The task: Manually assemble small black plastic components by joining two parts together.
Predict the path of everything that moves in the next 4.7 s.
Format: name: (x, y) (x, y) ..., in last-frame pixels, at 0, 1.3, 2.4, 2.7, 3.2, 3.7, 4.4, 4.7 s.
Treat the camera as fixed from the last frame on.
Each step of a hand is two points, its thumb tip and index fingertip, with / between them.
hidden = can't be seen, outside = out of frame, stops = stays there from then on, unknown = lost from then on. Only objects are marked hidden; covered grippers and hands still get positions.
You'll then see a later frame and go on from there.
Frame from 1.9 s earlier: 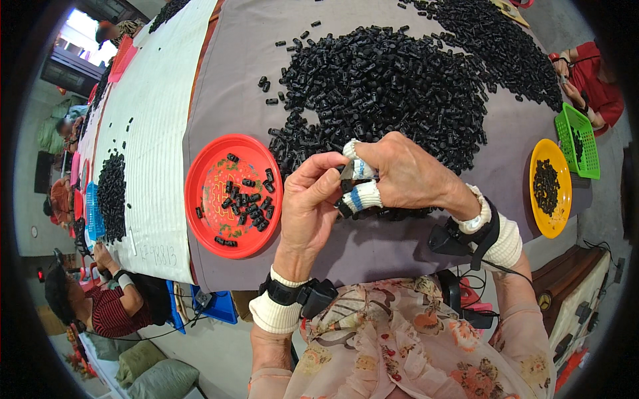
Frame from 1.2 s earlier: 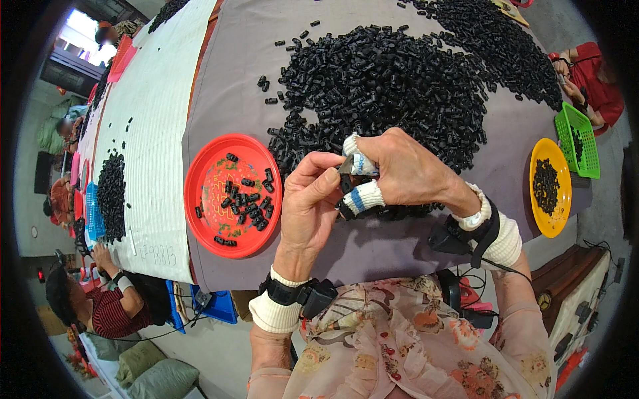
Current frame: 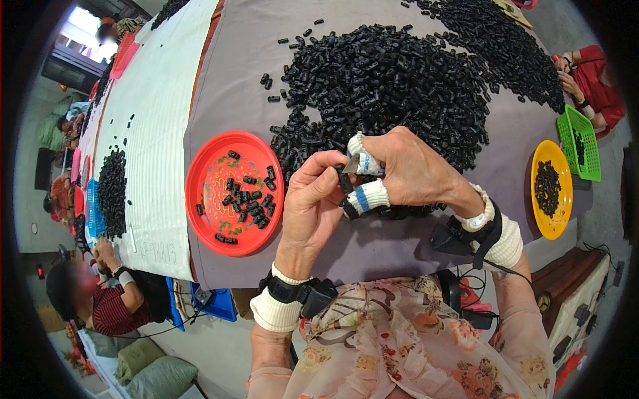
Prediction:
small metal blade with cloth-wrapped handle: (359, 164) (358, 171) (358, 170) (368, 166) (370, 172) (365, 168) (383, 170) (382, 172)
small black plastic component: (344, 181) (348, 181) (348, 183) (347, 176) (349, 176) (344, 170) (361, 179) (360, 180)
left hand: (328, 171)/(338, 157) (327, 169)/(343, 158) (333, 172)/(341, 161) (333, 168)/(340, 156) (348, 178)/(341, 155) (342, 177)/(338, 155) (343, 175)/(348, 154) (347, 177)/(354, 152)
right hand: (349, 203)/(360, 172) (350, 202)/(369, 171) (349, 201)/(369, 170) (355, 203)/(372, 170) (350, 197)/(346, 165) (346, 195)/(343, 164) (355, 197)/(358, 164) (358, 197)/(364, 150)

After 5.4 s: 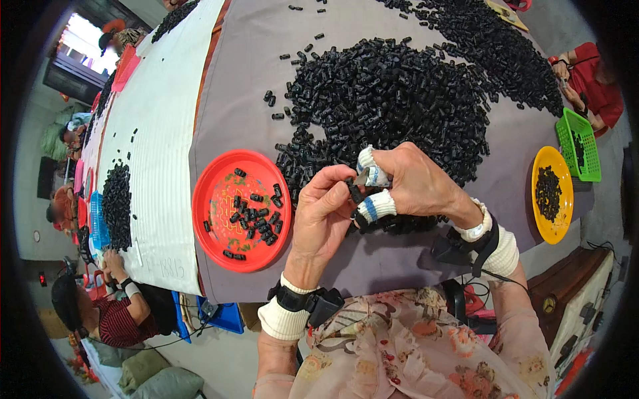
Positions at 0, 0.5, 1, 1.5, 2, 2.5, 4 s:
small metal blade with cloth-wrapped handle: (368, 178) (366, 178) (364, 183) (368, 178) (367, 182) (370, 187) (379, 157)
small black plastic component: (354, 192) (355, 189) (356, 193) (361, 192) (361, 195) (363, 196) (280, 200)
left hand: (339, 185)/(347, 171) (339, 182)/(347, 169) (341, 182)/(348, 171) (344, 185)/(351, 173) (344, 186)/(350, 173) (348, 187)/(353, 175) (275, 206)/(278, 184)
right hand: (360, 214)/(370, 184) (354, 212)/(375, 180) (356, 211)/(376, 182) (361, 213)/(376, 179) (361, 213)/(378, 185) (366, 211)/(381, 188) (367, 180)/(373, 168)

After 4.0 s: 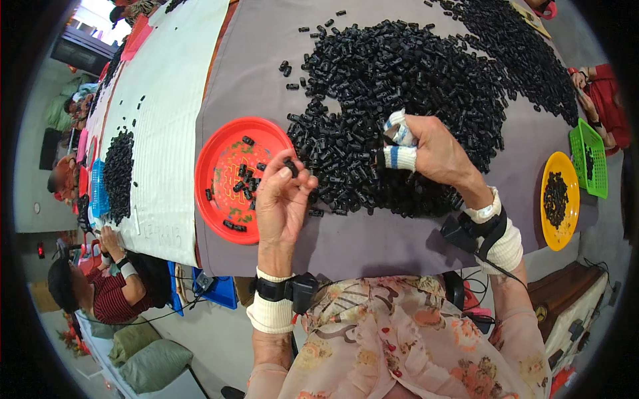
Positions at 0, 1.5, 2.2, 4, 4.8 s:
small metal blade with cloth-wrapped handle: (397, 133) (397, 152) (397, 153) (379, 155) (378, 157)
small black plastic component: (291, 168) (276, 163) stops
left hand: (283, 173)/(289, 152) (358, 170)/(355, 152) (358, 156)/(353, 137) (351, 155)/(359, 138) (358, 157)/(364, 139)
right hand: (383, 155)/(390, 144) (381, 168)/(381, 150) (373, 167)/(371, 147) (367, 186)/(387, 155) (370, 186)/(391, 161)

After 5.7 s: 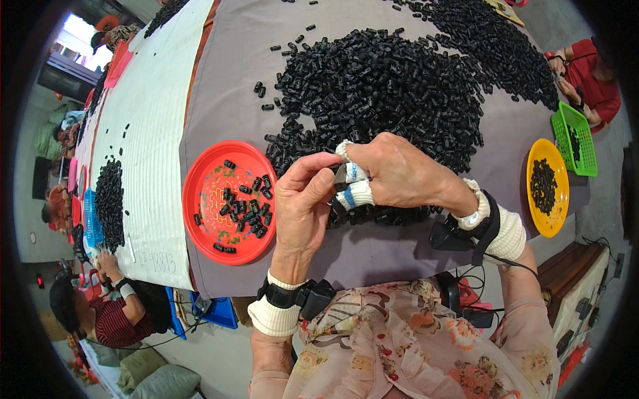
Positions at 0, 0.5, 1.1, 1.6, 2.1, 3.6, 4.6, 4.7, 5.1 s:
small black plastic component: (338, 185) (340, 184) (342, 185) (344, 188) (339, 189) (340, 186) (338, 170) (338, 169) (337, 175)
left hand: (327, 171)/(332, 155) (322, 174)/(331, 158) (324, 175)/(333, 159) (330, 176)/(336, 163) (328, 173)/(333, 159) (328, 178)/(332, 162) (338, 178)/(328, 150) (335, 175)/(329, 150) (323, 176)/(325, 152)
right hand: (342, 200)/(361, 171) (343, 203)/(360, 169) (346, 203)/(365, 169) (347, 205)/(366, 167) (347, 196)/(359, 166) (353, 204)/(368, 177) (347, 186)/(344, 157) stops

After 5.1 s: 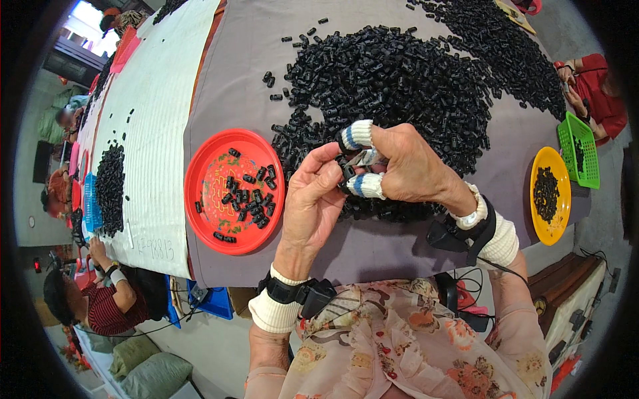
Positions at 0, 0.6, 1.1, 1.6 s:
left hand: (331, 168)/(334, 144) (345, 170)/(338, 148) (328, 163)/(335, 146) (321, 167)/(331, 148)
right hand: (356, 176)/(354, 149) (354, 180)/(354, 153) (348, 179)/(350, 150) (348, 195)/(359, 168)

